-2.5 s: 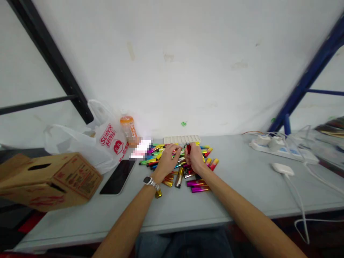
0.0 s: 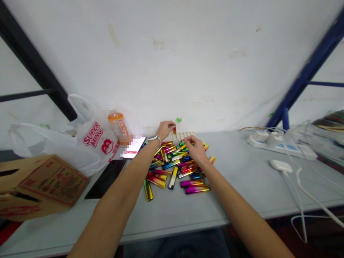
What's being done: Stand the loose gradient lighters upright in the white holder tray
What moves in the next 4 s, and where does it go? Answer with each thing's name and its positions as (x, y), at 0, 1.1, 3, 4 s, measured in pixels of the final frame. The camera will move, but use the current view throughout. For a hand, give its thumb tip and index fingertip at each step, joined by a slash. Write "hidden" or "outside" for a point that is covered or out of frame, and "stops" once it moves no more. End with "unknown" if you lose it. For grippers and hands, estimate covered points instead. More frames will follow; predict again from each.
gold gradient lighter: hidden (178, 138) (176, 147) (171, 130)
left hand: (175, 127)/(177, 127) (159, 137)/(165, 134) (176, 145)/(176, 143) (170, 127)/(174, 126)
right hand: (185, 140)/(184, 143) (179, 146)/(177, 144) unknown

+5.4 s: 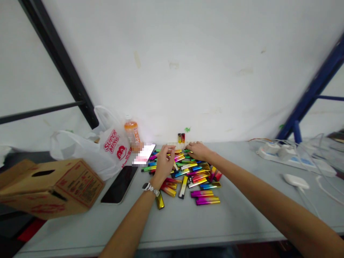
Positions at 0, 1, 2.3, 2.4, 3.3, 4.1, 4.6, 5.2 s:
green-gold gradient lighter: (188, 148) (197, 157) (177, 143) (175, 140) stops
green-gold gradient lighter: hidden hidden hidden hidden hidden hidden (186, 144) (194, 155)
left hand: (174, 151)/(176, 148) (181, 156)/(185, 156) (176, 141)/(176, 139) (175, 138)/(176, 135) (176, 136)/(179, 136) (172, 142)/(177, 134) (172, 150)/(176, 150) (177, 154)/(182, 156)
right hand: (189, 153)/(187, 150) (197, 147)/(194, 162) (187, 154)/(188, 152) (187, 154)/(188, 154) (192, 149)/(191, 152) (192, 158)/(189, 156) (183, 147)/(182, 147) (187, 153)/(190, 164)

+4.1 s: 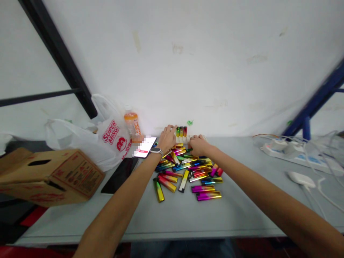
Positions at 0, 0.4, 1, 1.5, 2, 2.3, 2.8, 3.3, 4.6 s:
green-gold gradient lighter: hidden (189, 138) (196, 150) (195, 150) (190, 158) (177, 138) (174, 132) stops
left hand: (173, 135)/(178, 127) (173, 143)/(178, 143) (178, 147)/(183, 149) (180, 148)/(184, 150) (191, 153)/(191, 149) (177, 135)/(177, 132) (174, 130)/(177, 129) (172, 132)/(178, 127) (169, 135)/(176, 127)
right hand: (193, 152)/(190, 150) (185, 140)/(184, 140) (189, 147)/(192, 158) (188, 148)/(191, 160) unknown

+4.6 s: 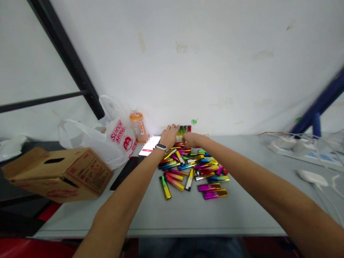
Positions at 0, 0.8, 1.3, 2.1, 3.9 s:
red-gold gradient lighter: hidden (203, 149) (204, 151) (200, 152) (174, 131)
left hand: (174, 134)/(180, 127) (179, 145)/(183, 146) (184, 147)/(188, 148) (188, 147)/(190, 147) (175, 126)/(175, 121)
right hand: (186, 148)/(185, 146) (198, 141)/(198, 147) (202, 144)/(203, 154) (201, 141)/(196, 154) (192, 149)/(191, 147)

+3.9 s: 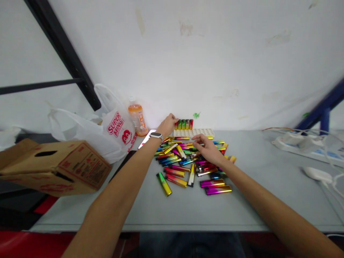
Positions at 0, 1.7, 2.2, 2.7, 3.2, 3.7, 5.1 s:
gold gradient lighter: hidden (205, 142) (202, 141) (201, 144) (204, 120) (199, 123) (198, 123)
left hand: (177, 119)/(176, 114) (191, 144)/(198, 146) (192, 143)/(198, 145) (203, 143)/(202, 140) (202, 118)/(203, 116) (199, 122)/(201, 123) (189, 131)/(194, 128)
right hand: (194, 143)/(193, 141) (201, 136)/(204, 147) (199, 138)/(201, 149) (202, 135)/(195, 144) (220, 128)/(215, 134) (217, 129)/(213, 136) (206, 142)/(200, 139)

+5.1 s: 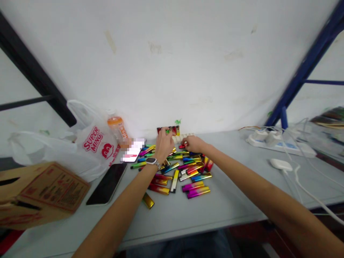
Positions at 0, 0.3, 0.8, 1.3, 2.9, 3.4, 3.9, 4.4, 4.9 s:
red-gold gradient lighter: (183, 145) (181, 144) (184, 146) (188, 148) (187, 147) (182, 129) stops
left hand: (170, 139)/(175, 135) (165, 147)/(170, 147) (167, 148)/(172, 148) (171, 150)/(177, 151) (186, 144)/(186, 141) (181, 126)/(184, 127) unknown
right hand: (187, 147)/(183, 145) (184, 146)/(182, 144) (181, 141)/(182, 144) (183, 143)/(186, 154) unknown

